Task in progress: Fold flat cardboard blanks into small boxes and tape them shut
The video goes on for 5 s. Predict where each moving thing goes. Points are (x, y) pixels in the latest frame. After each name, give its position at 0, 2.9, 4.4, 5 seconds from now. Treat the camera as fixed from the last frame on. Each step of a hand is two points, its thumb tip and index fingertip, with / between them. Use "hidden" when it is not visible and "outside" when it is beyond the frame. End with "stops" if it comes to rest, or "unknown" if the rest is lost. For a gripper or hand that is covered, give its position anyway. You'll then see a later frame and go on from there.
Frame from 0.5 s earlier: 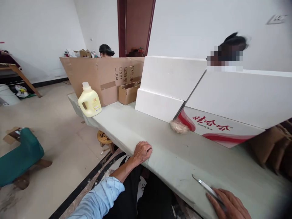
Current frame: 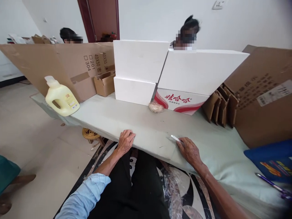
small brown cardboard box: (104, 85) (107, 103) (145, 137) (145, 140)
left hand: (132, 137)/(136, 135) (94, 111)/(95, 113) unknown

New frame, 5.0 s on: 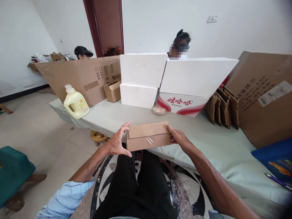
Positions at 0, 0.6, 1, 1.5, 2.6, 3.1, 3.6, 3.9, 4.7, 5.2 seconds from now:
small brown cardboard box: (149, 136) (142, 131) (142, 132) (143, 134) (146, 136) (145, 137) (144, 136) stops
white utility knife: hidden (176, 135) (182, 127) (162, 138) (157, 139) (159, 137) (184, 143) (189, 149) stops
left hand: (132, 158)/(130, 130) (125, 148)/(121, 129) (125, 149)/(121, 132) (126, 150)/(125, 133) (127, 151)/(127, 134) (126, 150)/(126, 135) (125, 151)/(126, 131) (125, 153)/(126, 131) (134, 138)/(136, 134) (133, 135)/(136, 134)
right hand: (166, 124)/(164, 135) (177, 138)/(179, 138) (185, 134)/(182, 135) (165, 140)/(162, 138) (165, 142)/(163, 141) (168, 137)/(172, 141) (187, 144)/(187, 145) (177, 139)/(176, 131) (152, 126)/(152, 121) (153, 129)/(152, 129)

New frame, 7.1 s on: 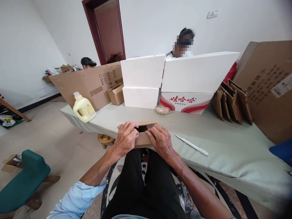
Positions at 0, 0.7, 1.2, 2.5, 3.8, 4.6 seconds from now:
small brown cardboard box: (143, 135) (142, 136) (138, 145) (139, 145) (140, 148) (137, 135)
strip of clear tape: hidden hidden (129, 135) hidden (133, 138) (125, 117)
left hand: (136, 133)/(138, 137) (135, 136)/(134, 140) (130, 130)/(127, 131) (136, 143)/(136, 144) (133, 134)/(131, 138) (125, 118)/(125, 122)
right hand: (147, 130)/(148, 134) (149, 134)/(149, 135) (150, 144)/(149, 136) (148, 145)/(147, 137) (151, 152)/(151, 147) (148, 127)/(148, 120)

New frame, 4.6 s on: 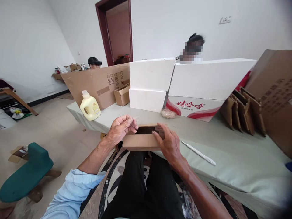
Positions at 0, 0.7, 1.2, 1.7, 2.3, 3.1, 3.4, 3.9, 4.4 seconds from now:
small brown cardboard box: (143, 137) (147, 141) (164, 136) (166, 136) (148, 138) (150, 138) (148, 137) (152, 136) (154, 136)
left hand: (135, 120)/(134, 124) (164, 102)/(163, 105) (173, 112)/(173, 113) (168, 122)/(172, 118) (157, 108)/(161, 108) (137, 136)/(141, 129) (127, 148)/(139, 131) (131, 147)/(134, 125) (137, 134)/(125, 119)
right hand: (155, 131)/(156, 124) (156, 135)/(156, 130) (159, 138)/(157, 135) (161, 137)/(157, 135) (160, 133)/(158, 127) (161, 143)/(158, 135) (160, 148)/(158, 139) (166, 143)/(171, 135) (174, 141)/(180, 134)

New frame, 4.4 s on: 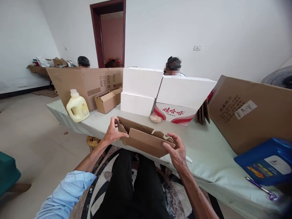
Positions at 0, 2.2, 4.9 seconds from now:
small brown cardboard box: (145, 137) (143, 137) (203, 117)
white utility knife: (188, 159) (188, 159) (176, 156)
right hand: (163, 141)/(167, 135) (159, 156)/(166, 165) (183, 153)/(183, 152)

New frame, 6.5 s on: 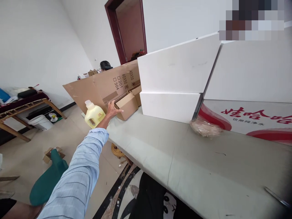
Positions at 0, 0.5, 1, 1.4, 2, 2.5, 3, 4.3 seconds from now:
small brown cardboard box: (126, 106) (122, 108) (127, 170) hidden hidden hidden outside hidden
left hand: (125, 111)/(117, 101) (120, 116)/(115, 111) (124, 156)/(118, 148) (136, 187)/(139, 174) (135, 187)/(137, 178) (135, 186)/(144, 167) (145, 182)/(142, 146) (149, 194)/(147, 152)

